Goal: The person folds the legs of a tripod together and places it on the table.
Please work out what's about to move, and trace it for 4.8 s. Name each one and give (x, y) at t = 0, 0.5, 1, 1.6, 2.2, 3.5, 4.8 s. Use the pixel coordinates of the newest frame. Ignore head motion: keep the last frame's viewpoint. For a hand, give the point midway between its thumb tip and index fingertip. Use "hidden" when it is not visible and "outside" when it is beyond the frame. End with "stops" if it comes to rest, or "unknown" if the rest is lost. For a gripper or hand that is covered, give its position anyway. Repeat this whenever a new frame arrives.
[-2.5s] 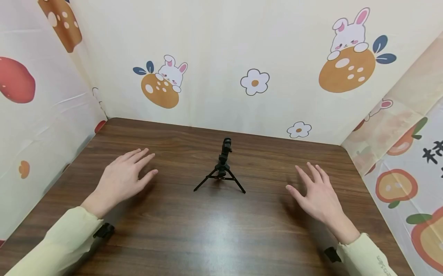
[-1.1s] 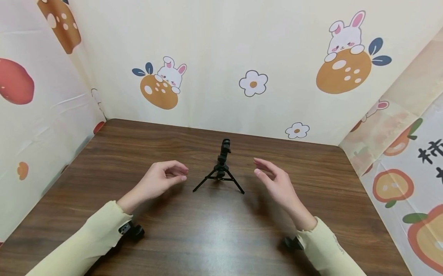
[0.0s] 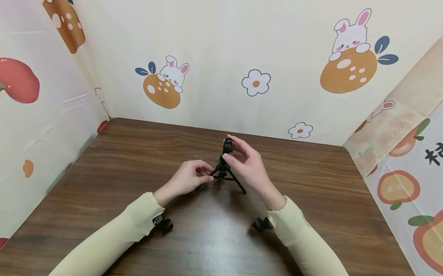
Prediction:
left hand: (213, 176) (214, 177) (215, 177) (217, 175) (219, 174) (220, 171) (223, 169)
right hand: (226, 145) (225, 142) (227, 143) (227, 143) (225, 144) (236, 151) (229, 181)

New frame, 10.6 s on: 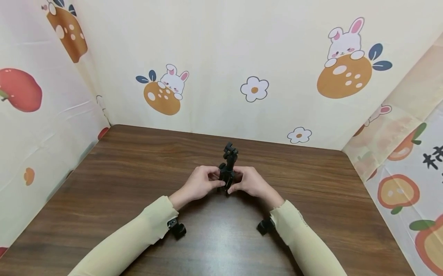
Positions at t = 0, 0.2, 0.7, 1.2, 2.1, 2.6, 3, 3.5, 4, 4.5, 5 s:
right hand: (225, 183) (225, 183) (225, 186) (230, 184) (229, 192) (228, 190) (227, 190) (227, 190) (226, 185) (227, 182) (229, 180)

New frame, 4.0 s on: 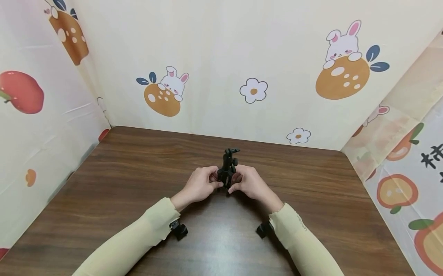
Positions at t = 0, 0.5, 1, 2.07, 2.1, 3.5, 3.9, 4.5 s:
left hand: (221, 184) (222, 184) (223, 184) (221, 187) (221, 187) (211, 179) (211, 176) (214, 173)
right hand: (226, 185) (227, 183) (228, 180) (233, 156) (232, 156) (256, 167) (256, 173) (257, 177)

